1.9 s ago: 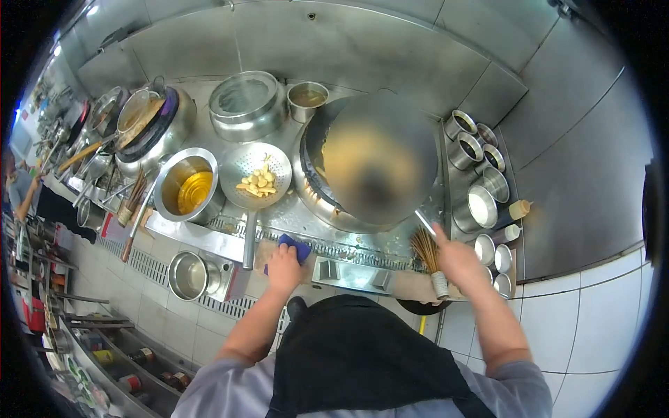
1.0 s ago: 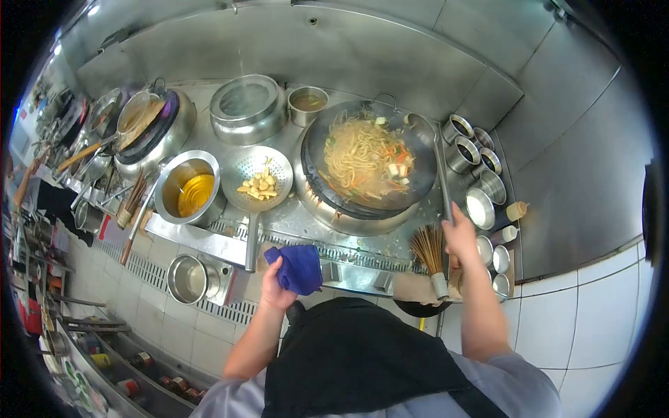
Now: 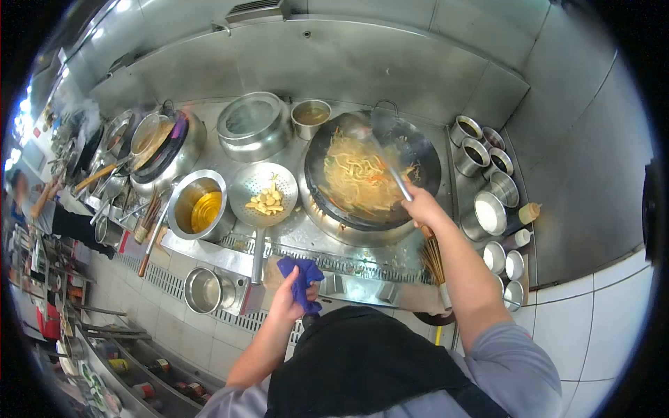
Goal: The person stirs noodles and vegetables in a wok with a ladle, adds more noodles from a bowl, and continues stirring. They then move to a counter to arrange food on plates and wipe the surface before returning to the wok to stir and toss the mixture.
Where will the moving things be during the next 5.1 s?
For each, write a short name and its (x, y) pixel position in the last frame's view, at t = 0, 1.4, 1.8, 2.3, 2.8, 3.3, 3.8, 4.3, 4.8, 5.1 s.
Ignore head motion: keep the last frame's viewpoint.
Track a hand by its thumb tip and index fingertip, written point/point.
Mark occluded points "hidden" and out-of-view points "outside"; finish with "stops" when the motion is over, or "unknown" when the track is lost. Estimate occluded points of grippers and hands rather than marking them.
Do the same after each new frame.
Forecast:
long steel ladle with wooden handle: (391, 169) (405, 210) (383, 172) (357, 177) (336, 177) (367, 170) (389, 180) (372, 180) (330, 183) (413, 171)
blue cloth: (302, 280) (366, 238) (365, 227) (323, 293) (305, 289) (304, 286) (314, 286) (306, 292) (304, 290) (293, 295)
left hand: (293, 265)/(309, 270) (366, 222)/(373, 224) (365, 209)/(374, 220) (326, 274)/(335, 287) (307, 277)/(315, 283) (307, 275)/(314, 278) (317, 274)/(324, 278) (306, 279)/(314, 283) (305, 278)/(311, 280) (295, 280)/(301, 283)
right hand: (411, 204)/(408, 182) (460, 267)/(456, 242) (383, 210)/(381, 203) (362, 207)/(366, 205) (355, 210)/(359, 206) (387, 233)/(392, 206) (402, 224)/(401, 208) (389, 220)/(387, 207) (358, 243)/(360, 214) (422, 230)/(428, 206)

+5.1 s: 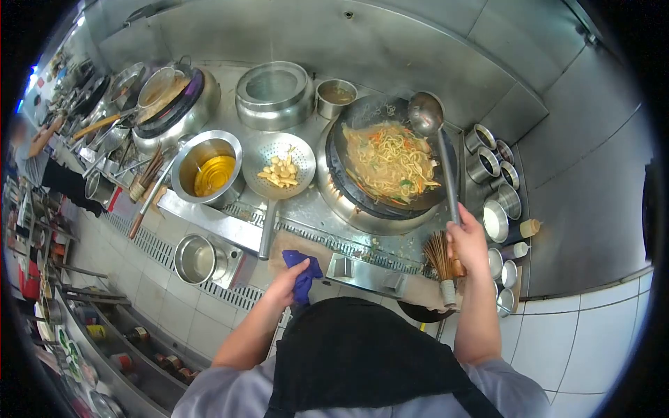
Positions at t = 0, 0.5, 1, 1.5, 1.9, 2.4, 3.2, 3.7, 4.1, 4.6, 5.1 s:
long steel ladle with wooden handle: (445, 167) (255, 174) (225, 185) (360, 131) (467, 184) (453, 201) (430, 211) (434, 220) (473, 215) (454, 177) (438, 175)
blue cloth: (303, 274) (299, 274) (275, 288) (290, 267) (340, 250) (381, 220) (374, 252) (373, 240) (378, 222) (369, 228) (357, 254)
large black wok: (391, 156) (391, 156) (391, 156) (391, 156) (391, 156) (395, 157) (394, 173) (398, 172) (399, 167) (398, 156) (398, 156)
left hand: (308, 259)/(311, 263) (303, 263)/(308, 266) (275, 276)/(282, 277) (293, 255)/(298, 256) (337, 226)/(348, 237) (384, 202)/(390, 214) (377, 240)/(379, 242) (377, 231)/(379, 233) (383, 208)/(387, 209) (372, 208)/(376, 225) (362, 240)/(366, 250)
right hand: (447, 224)/(453, 203) (288, 215)/(278, 203) (251, 199)/(253, 191) (385, 166)/(383, 162) (467, 224)/(466, 206) (458, 271)/(464, 246) (455, 276)/(455, 248) (462, 284)/(461, 254) (485, 277)/(491, 250) (455, 227)/(461, 208) (499, 204)/(484, 183)

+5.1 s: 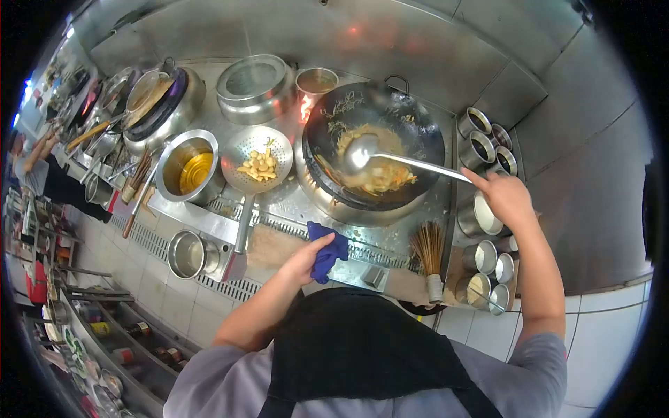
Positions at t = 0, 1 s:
long steel ladle with wooden handle: (413, 163) (434, 187)
blue cloth: (327, 249) (311, 258)
left hand: (331, 235)/(337, 245) (314, 243)/(322, 251)
right hand: (485, 195)/(466, 170) (427, 245)/(438, 224)

